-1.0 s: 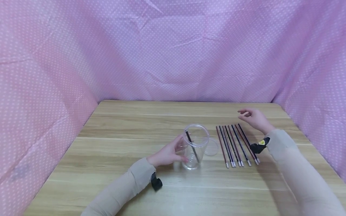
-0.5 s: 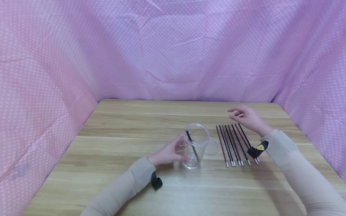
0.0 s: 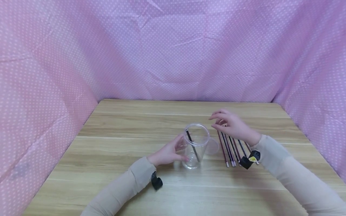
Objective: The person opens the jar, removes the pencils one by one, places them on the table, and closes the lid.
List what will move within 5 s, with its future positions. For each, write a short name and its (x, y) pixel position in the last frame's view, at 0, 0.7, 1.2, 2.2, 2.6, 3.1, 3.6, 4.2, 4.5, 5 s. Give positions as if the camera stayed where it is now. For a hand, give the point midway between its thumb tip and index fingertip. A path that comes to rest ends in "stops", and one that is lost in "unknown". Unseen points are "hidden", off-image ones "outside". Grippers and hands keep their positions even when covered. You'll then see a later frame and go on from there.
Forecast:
right hand: (211, 123) (194, 130) (190, 136) (189, 139) (189, 139) (190, 139) (190, 142) (196, 142) (194, 139) (190, 141)

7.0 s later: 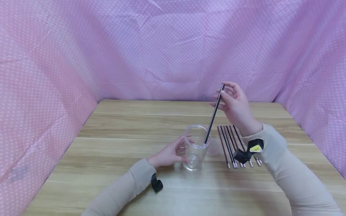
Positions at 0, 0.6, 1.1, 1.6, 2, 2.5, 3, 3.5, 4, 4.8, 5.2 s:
dark striped pencil: (214, 115) (233, 117) (245, 135) (262, 139) (264, 140) (262, 142) (261, 143) (257, 143) (256, 142) stops
right hand: (221, 86) (241, 90) (242, 108) (250, 118) (252, 121) (249, 124) (249, 126) (246, 126) (245, 126) (247, 121) (240, 119)

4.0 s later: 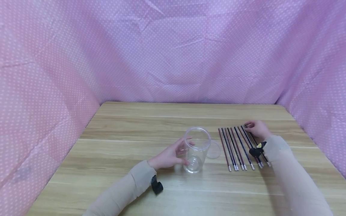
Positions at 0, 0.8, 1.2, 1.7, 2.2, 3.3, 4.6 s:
dark striped pencil: (256, 145) (248, 139) stops
translucent round jar lid: (213, 150) (213, 150) (213, 150) (213, 150) (213, 150) (212, 150) (220, 122)
right hand: (246, 128) (248, 124) (241, 121) (228, 125) (212, 142) (206, 152) (215, 124)

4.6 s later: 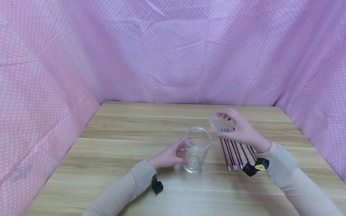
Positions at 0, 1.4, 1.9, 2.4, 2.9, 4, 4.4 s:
translucent round jar lid: (222, 123) (199, 135) stops
right hand: (216, 125) (195, 137) (199, 137) (197, 137) (197, 137) (197, 139) (200, 131)

